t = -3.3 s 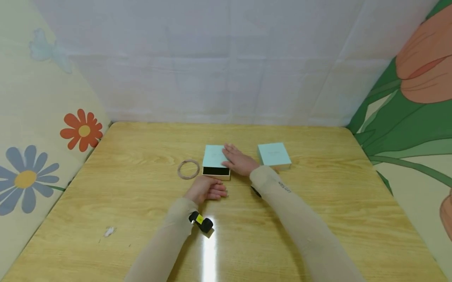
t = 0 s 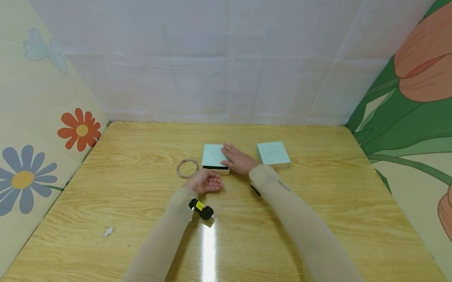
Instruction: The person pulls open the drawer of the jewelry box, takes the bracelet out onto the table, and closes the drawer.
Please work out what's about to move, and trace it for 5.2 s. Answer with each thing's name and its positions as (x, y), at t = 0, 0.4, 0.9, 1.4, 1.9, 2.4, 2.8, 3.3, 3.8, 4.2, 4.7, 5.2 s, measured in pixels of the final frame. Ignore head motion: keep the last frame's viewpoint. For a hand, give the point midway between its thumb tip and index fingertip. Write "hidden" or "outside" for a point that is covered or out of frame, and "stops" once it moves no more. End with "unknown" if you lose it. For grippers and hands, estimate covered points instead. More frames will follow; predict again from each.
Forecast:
left hand: (220, 177) (220, 176) (220, 174) (221, 173) (222, 174) (224, 174) (234, 172) (251, 155) (264, 153) (267, 154) stops

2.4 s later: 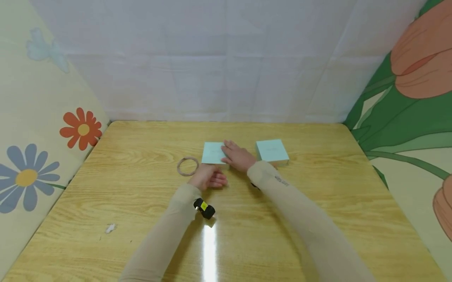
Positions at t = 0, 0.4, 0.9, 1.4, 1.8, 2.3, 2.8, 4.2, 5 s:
left hand: (224, 172) (234, 169) (251, 153) (263, 151) (266, 151) stops
right hand: (223, 153) (239, 150) (267, 147) (283, 156) (284, 167) (277, 170) (276, 170) stops

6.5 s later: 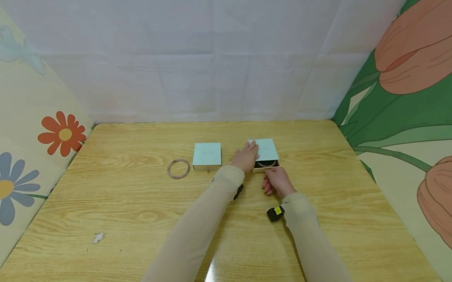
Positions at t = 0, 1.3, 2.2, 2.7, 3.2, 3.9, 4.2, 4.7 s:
right hand: (268, 176) (269, 180) (269, 185) (269, 186) (269, 187) (269, 189) stops

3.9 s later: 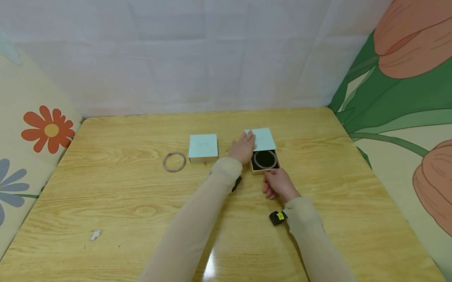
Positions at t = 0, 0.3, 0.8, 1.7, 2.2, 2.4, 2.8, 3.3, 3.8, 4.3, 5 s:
pinkish bangle bracelet: (265, 160) (265, 160) (265, 160) (265, 160) (266, 160) (265, 160) (266, 160) (267, 160) (269, 160) (273, 159) (280, 159)
right hand: (268, 180) (268, 181) (268, 182) (265, 159) (261, 167) (261, 168) (261, 170) (262, 169) (264, 164) (272, 156) (284, 151)

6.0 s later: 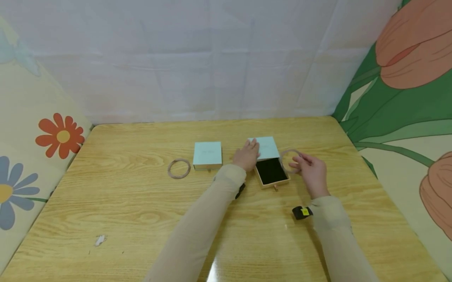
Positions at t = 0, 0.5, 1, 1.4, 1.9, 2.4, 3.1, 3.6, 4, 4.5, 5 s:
right hand: (302, 155) (305, 155) (308, 155) (308, 154) (307, 154) (306, 156) (304, 157) (304, 161) (303, 163) (303, 164) (305, 166)

